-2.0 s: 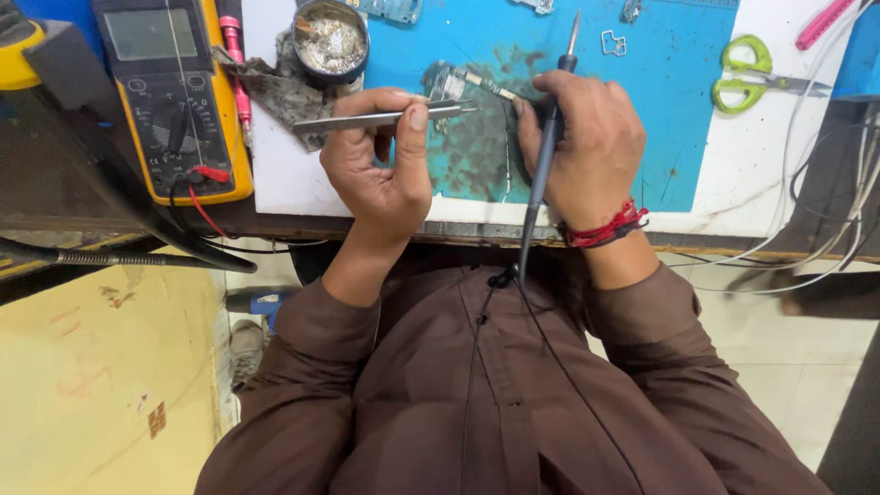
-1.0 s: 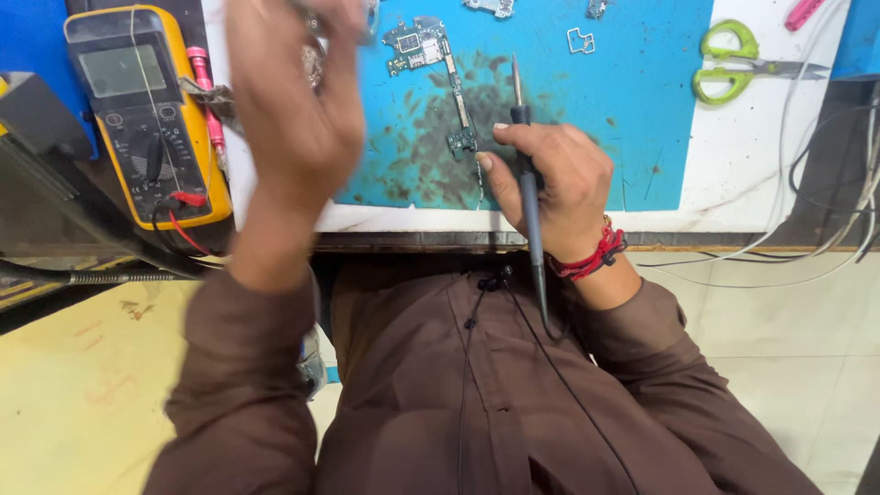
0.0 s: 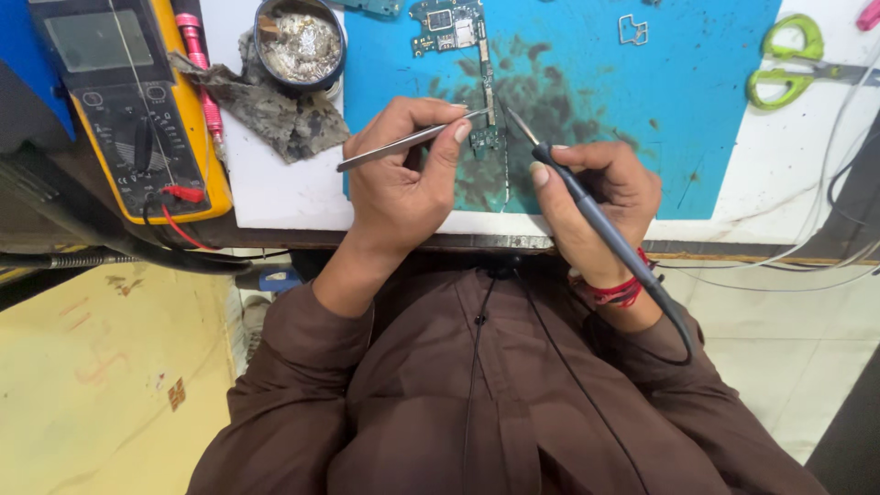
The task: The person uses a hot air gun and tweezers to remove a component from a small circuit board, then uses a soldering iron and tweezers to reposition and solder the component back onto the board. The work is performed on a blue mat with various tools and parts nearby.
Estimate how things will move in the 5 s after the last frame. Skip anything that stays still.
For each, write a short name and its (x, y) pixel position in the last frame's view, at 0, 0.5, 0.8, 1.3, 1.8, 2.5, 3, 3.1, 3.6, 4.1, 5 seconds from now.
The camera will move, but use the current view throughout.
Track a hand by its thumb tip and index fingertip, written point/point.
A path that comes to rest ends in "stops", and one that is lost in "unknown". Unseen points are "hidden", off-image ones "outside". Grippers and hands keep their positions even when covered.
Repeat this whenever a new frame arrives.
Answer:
gray soldering iron: (584, 203) (581, 195) (578, 192) (578, 198) (580, 204) (580, 206) (587, 206) (590, 201) (594, 186) (639, 171) (616, 190)
right hand: (538, 167)/(557, 153) (532, 155)/(550, 140) (524, 156)/(543, 135) (527, 156)/(544, 143) (528, 159)/(547, 152) (531, 164)/(549, 157) (538, 161)/(556, 153) (543, 154)/(561, 146) (548, 136)/(566, 126) (576, 135)/(584, 136) (587, 136)/(590, 129)

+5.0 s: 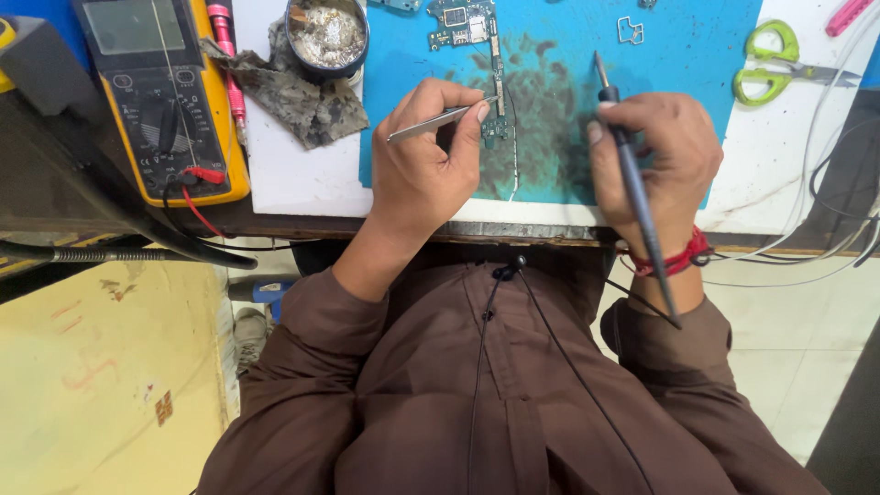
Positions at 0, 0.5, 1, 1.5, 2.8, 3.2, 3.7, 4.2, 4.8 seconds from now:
gray soldering iron: (631, 176) (632, 197) (667, 185) (621, 180) (606, 184) stops
left hand: (482, 105)/(471, 101) (483, 107)/(472, 104) (482, 107)/(471, 100) (488, 102)/(482, 86) (487, 107)/(480, 102) stops
right hand: (604, 124)/(608, 117) (592, 159)/(597, 144) (615, 129)/(618, 122) (565, 128)/(583, 119) (547, 136)/(565, 126) (548, 137)/(566, 128) (549, 140)/(567, 133) stops

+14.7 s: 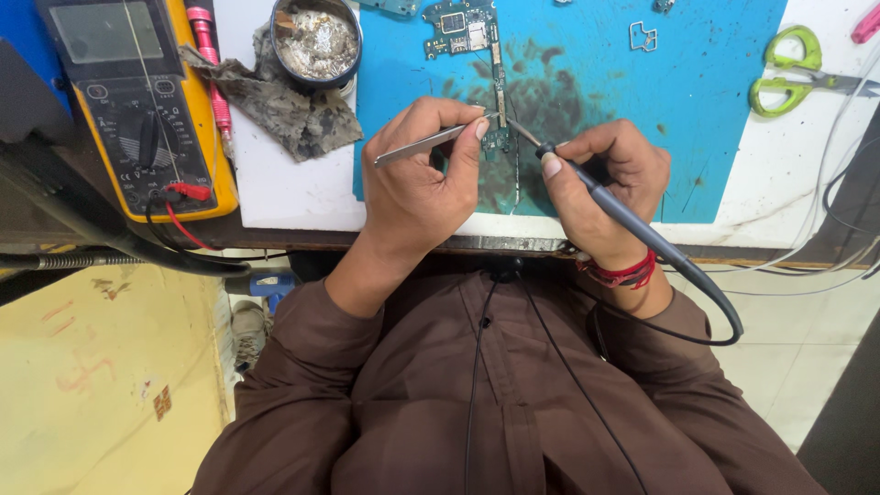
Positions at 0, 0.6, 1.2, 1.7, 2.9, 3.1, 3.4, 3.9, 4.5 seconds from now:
right hand: (552, 155)/(571, 155) (552, 153)/(571, 154) (553, 153)/(569, 151) (552, 152)/(570, 150) (553, 152)/(571, 148) (552, 151)/(571, 147) (552, 151)/(570, 146) (551, 150)/(570, 145) (545, 146)/(562, 136)

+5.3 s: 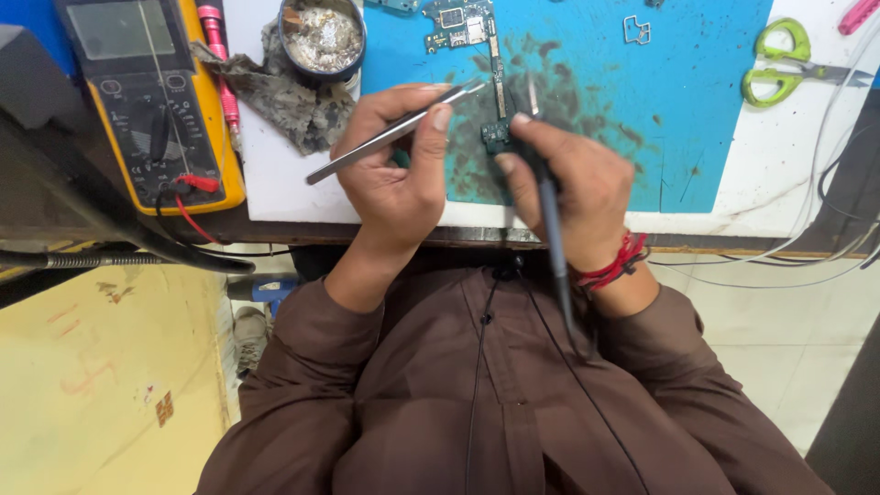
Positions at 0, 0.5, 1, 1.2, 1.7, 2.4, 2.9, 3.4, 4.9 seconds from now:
metal tweezers: (393, 132) (341, 136) (345, 139) (351, 135) (387, 136) (400, 135) (408, 133) (410, 133) (288, 96)
gray soldering iron: (549, 203) (519, 144) (518, 147) (542, 158) (607, 172) (589, 187) stops
green phone circuit board: (492, 47) (486, 61) (495, 74) stops
left hand: (441, 112)/(432, 99) (373, 118)/(357, 102) (376, 120)/(364, 103) (396, 116)/(382, 101) (438, 111)/(428, 103) (446, 107)/(438, 99) (454, 109)/(445, 101) (457, 107)/(446, 103) (326, 56)/(317, 48)
right hand: (504, 161)/(516, 127) (467, 152)/(504, 45) (450, 168)/(516, 62) (480, 134)/(530, 69) (543, 118)/(554, 103) (526, 137)/(548, 132) (524, 138)/(544, 133) stops

